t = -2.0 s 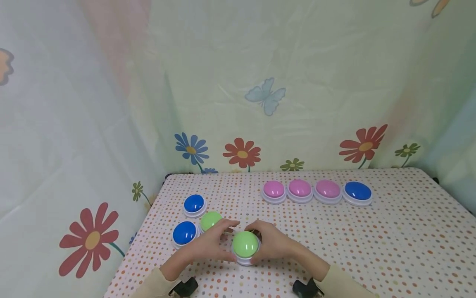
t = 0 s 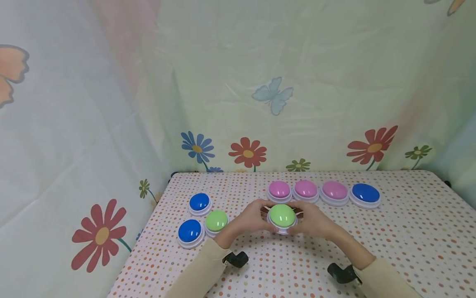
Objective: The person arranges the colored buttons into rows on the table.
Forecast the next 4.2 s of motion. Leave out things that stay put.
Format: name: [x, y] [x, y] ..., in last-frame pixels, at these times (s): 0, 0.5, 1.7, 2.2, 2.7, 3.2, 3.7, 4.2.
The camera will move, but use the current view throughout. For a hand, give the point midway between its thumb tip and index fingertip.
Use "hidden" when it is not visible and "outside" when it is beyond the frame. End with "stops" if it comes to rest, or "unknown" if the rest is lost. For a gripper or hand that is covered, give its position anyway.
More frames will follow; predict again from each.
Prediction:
left hand: [289, 218] [289, 214] [290, 213] [289, 213] [289, 213] [289, 213] [281, 206] [251, 204]
right hand: [295, 218] [293, 213] [293, 214] [294, 214] [293, 214] [293, 213] [297, 211] [266, 212]

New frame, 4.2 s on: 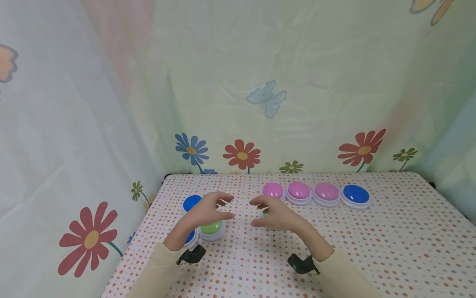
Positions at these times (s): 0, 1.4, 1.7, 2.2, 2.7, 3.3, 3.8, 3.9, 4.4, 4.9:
green dome button: [212, 227] [211, 224] [212, 224] [212, 222] [226, 216] [254, 209] [279, 204] [282, 203] [296, 200] [305, 203]
left hand: [245, 206] [219, 223] [220, 224] [221, 223] [235, 217] [262, 211] [285, 206] [290, 206] [302, 202] [311, 206]
right hand: [260, 213] [226, 225] [225, 225] [226, 224] [239, 217] [265, 212] [289, 205] [294, 205] [307, 201] [316, 205]

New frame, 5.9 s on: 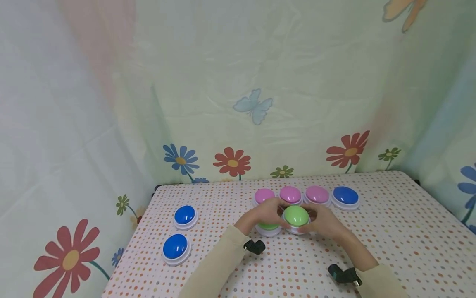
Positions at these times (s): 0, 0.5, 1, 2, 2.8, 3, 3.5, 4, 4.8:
left hand: [302, 218] [303, 219] [303, 218] [251, 208] [193, 208] [188, 208] [188, 216] [192, 216] [196, 210]
right hand: [308, 219] [308, 220] [309, 219] [274, 210] [225, 219] [217, 216] [201, 212] [198, 214] [201, 209]

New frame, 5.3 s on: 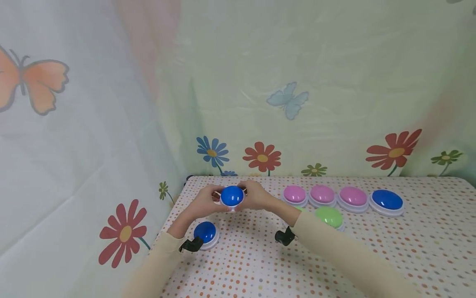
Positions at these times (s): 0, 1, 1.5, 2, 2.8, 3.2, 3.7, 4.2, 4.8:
blue dome button: [232, 197] [309, 205] [342, 210] [359, 213] [365, 216] [364, 219] [365, 221] stops
left hand: [240, 199] [318, 208] [350, 212] [367, 215] [372, 217] [370, 220] stops
right hand: [244, 199] [321, 208] [354, 210] [375, 216] [382, 218] [381, 222] [380, 224] stops

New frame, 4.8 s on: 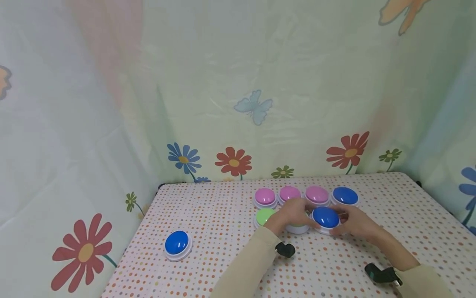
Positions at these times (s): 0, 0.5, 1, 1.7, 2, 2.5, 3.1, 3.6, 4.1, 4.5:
left hand: [330, 218] [330, 218] [329, 208] [274, 199] [244, 205] [208, 219] [184, 233] [183, 241] [185, 242] [191, 238]
right hand: [339, 219] [337, 219] [339, 220] [296, 205] [261, 211] [241, 227] [218, 240] [194, 242] [190, 242] [195, 238]

